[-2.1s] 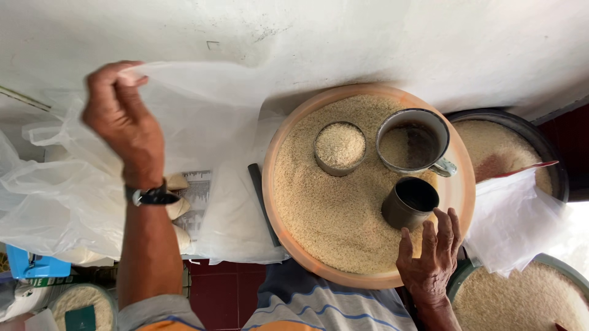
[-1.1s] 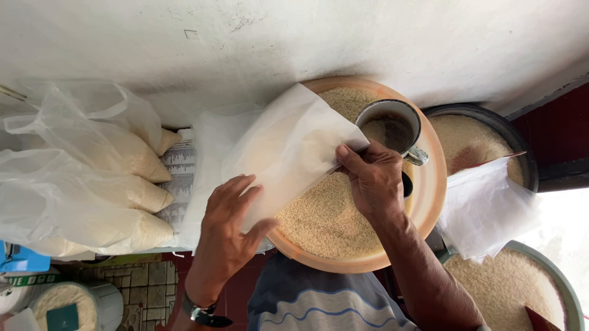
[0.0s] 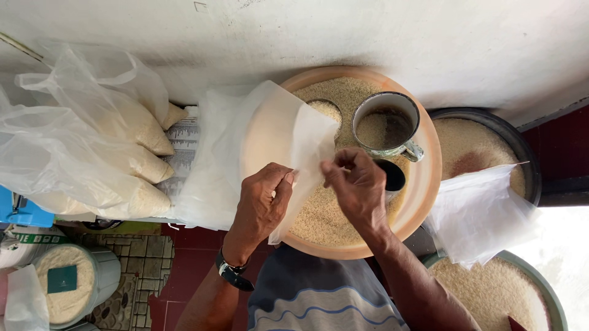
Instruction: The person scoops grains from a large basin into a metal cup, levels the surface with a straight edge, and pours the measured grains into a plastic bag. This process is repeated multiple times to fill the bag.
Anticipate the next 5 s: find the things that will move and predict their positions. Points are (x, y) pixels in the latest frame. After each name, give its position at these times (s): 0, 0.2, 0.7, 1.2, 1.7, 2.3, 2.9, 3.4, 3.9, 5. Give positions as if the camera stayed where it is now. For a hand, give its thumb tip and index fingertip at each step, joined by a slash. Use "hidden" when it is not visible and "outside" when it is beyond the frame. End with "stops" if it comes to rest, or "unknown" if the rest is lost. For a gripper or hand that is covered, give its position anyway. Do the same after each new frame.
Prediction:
translucent plastic bag: (287, 147) (288, 150) (275, 169) (280, 150) (271, 153) (269, 121) (302, 52) (311, 75) (314, 89) (306, 98)
large steel measuring cup: (322, 120) (322, 120) (322, 120) (322, 120) (322, 120) (322, 120) (322, 120) (322, 120) (315, 126) (327, 158)
left hand: (291, 173)/(299, 178) (297, 185)/(304, 187) (271, 229)/(271, 206) (234, 216)/(233, 209) (231, 205)/(246, 197) (223, 165)/(228, 156) (275, 84)/(290, 84) (289, 114)/(296, 116) (304, 121)/(299, 126) (297, 141)/(316, 156)
right hand: (326, 161)/(333, 165) (326, 160)/(341, 155) (311, 174)/(316, 181) (324, 193)/(319, 194) (313, 178)/(314, 178) (318, 141)/(316, 153) (335, 95)/(334, 92) (338, 120)/(333, 118) (301, 154)/(342, 123) (318, 164)/(361, 124)

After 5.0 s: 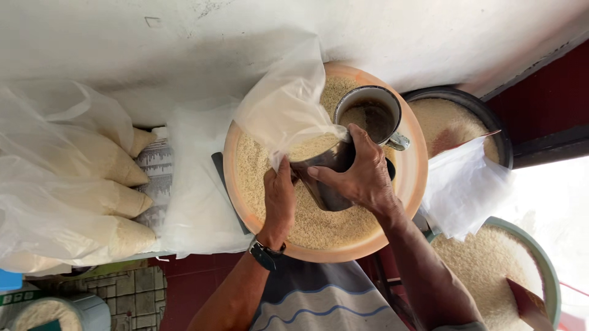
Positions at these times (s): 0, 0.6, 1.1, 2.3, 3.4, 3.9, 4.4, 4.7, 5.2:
translucent plastic bag: (285, 106) (282, 127) (278, 132) (278, 133) (289, 134) (291, 134) (292, 134) (295, 132) (297, 136)
large steel measuring cup: (324, 168) (332, 184) (327, 172) (302, 153) (329, 143) (336, 120) (325, 112) (331, 105) (335, 99)
left hand: (284, 151)/(305, 163) (285, 175)/(317, 171) (321, 173)/(327, 171) (328, 172)/(342, 161) (338, 172)/(341, 165) (316, 176)/(327, 181) (311, 175)/(325, 175) (311, 176)/(323, 178) (311, 180)/(326, 183)
right hand: (310, 172)/(345, 124) (332, 183)/(344, 132) (341, 172)/(337, 123) (315, 158)/(327, 117) (325, 170)/(375, 122) (338, 147)/(385, 97) (332, 155)/(366, 96) (336, 152)/(375, 84) (339, 147)/(381, 78)

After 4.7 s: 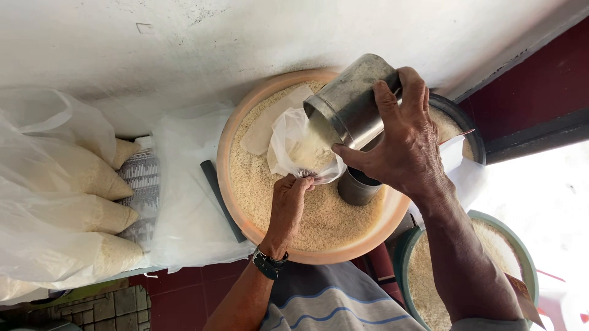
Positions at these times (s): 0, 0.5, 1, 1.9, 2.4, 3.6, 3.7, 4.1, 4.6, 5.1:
translucent plastic bag: (292, 136) (294, 139) (297, 142) (296, 144) (297, 144) (305, 113) (312, 111) (311, 124) (312, 122) (302, 120)
large steel measuring cup: (353, 103) (357, 95) (356, 95) (345, 92) (346, 92) (343, 216) (329, 220) (325, 205) (330, 199) (330, 199)
left hand: (310, 179)/(320, 180) (309, 182)/(324, 184) (309, 185)/(323, 186) (308, 184)/(321, 186) (308, 184)/(322, 185) (297, 149)/(312, 155) (296, 143)/(307, 147) (287, 162)/(294, 172) (293, 135)/(265, 136) (260, 113)/(256, 115)
right hand: (337, 153)/(374, 87) (341, 148)/(382, 80) (341, 144)/(380, 76) (338, 148)/(367, 77) (337, 149)/(370, 75) (364, 232)/(362, 191) (346, 236)/(354, 197) (338, 212)/(340, 199) (337, 98)/(360, 91) (339, 78)/(344, 108)

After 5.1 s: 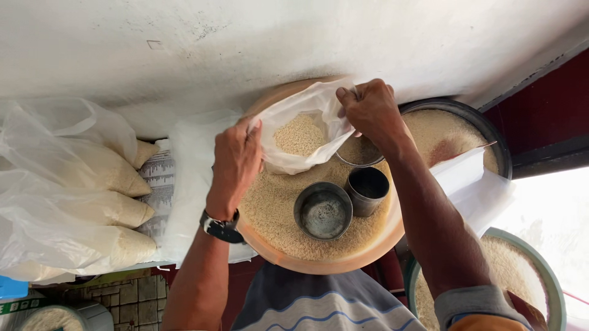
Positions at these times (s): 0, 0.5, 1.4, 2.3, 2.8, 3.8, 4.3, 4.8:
translucent plastic bag: (300, 129) (288, 120) (307, 129) stops
large steel measuring cup: (323, 211) (323, 211) (323, 211) (274, 203) (244, 155) (254, 165) stops
small dark metal cup: (366, 190) (366, 190) (366, 190) (365, 188) (350, 193) (285, 205) (283, 200) (283, 198)
green and white enamel mug: (360, 147) (360, 147) (360, 147) (360, 147) (360, 147) (372, 139) (383, 178) (361, 190)
left hand: (257, 122)/(257, 123) (239, 99)/(243, 120) (222, 130)/(218, 128) (255, 210)/(264, 215) (227, 149)/(226, 158) (272, 198)/(261, 194) (264, 194)/(255, 193) (327, 229)/(310, 208)
right hand: (338, 88)/(343, 118) (329, 80)/(341, 106) (378, 108)/(383, 100) (384, 182)/(384, 173) (371, 188)/(366, 173) (377, 146)/(380, 157) (364, 191)/(382, 194) (354, 222)/(365, 217)

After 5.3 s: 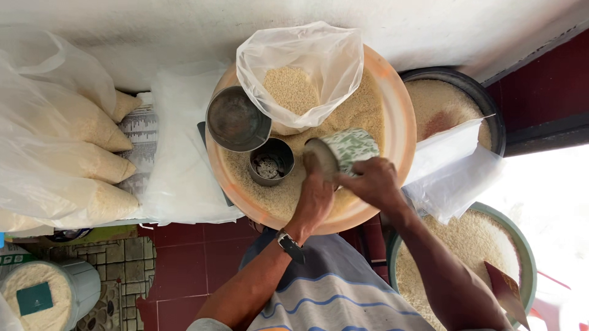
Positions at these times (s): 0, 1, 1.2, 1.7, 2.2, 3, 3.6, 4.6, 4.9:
large steel measuring cup: (238, 119) (242, 132) (243, 138) (253, 149) stops
small dark metal cup: (271, 161) (290, 168) (303, 168) (316, 166) stops
green and white enamel mug: (341, 154) (368, 137) (372, 136) (376, 140) (374, 137) (375, 133) (372, 133) (355, 138) (381, 129)
left hand: (327, 181)/(316, 154) (271, 174)/(272, 176) (287, 172)/(284, 164) (305, 157)/(298, 153) (321, 176)/(312, 166) (302, 160)/(299, 157) (296, 181)/(291, 170) (284, 190)/(278, 170) (283, 186)/(276, 172)
right hand: (334, 177)/(354, 183) (383, 159)/(398, 171) (386, 160)/(402, 173) (374, 167)/(396, 174) (364, 172)/(391, 181) (356, 175)/(390, 195) (351, 176)/(382, 201) (342, 181)/(366, 209) (362, 175)/(394, 203)

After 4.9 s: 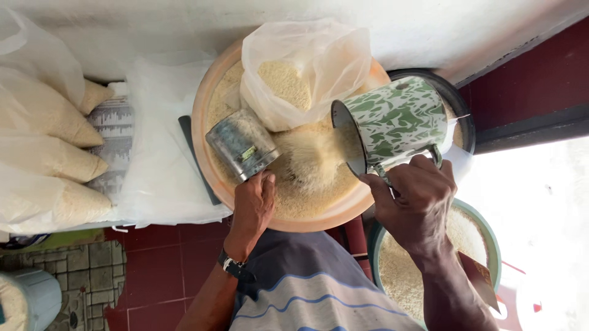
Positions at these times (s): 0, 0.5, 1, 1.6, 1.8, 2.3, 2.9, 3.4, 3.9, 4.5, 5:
green and white enamel mug: (389, 124) (412, 112) (427, 50) (396, 28) (399, 30) stops
dark gray leveling pipe: (197, 160) (197, 160) (197, 160) (197, 160) (197, 160) (194, 167) (281, 213) (331, 176) (311, 148) (333, 176) (152, 164)
left hand: (273, 183)/(264, 169) (271, 179)/(265, 169) (277, 193)/(276, 178) (184, 204)/(193, 201) (202, 192)/(184, 194) (201, 195)/(202, 203) (246, 262)/(252, 244) (296, 197)/(292, 185) (271, 180)/(267, 177) (305, 214)/(295, 193) (171, 197)/(165, 198)
right hand: (363, 170)/(394, 197) (391, 169)/(402, 186) (435, 75)/(440, 106) (408, 34)/(407, 58) (410, 38)/(403, 60) (413, 71)/(411, 84) (348, 186)/(337, 154) (364, 164)/(366, 150) (335, 122)/(338, 111) (372, 167)/(380, 133) (305, 195)/(325, 147)

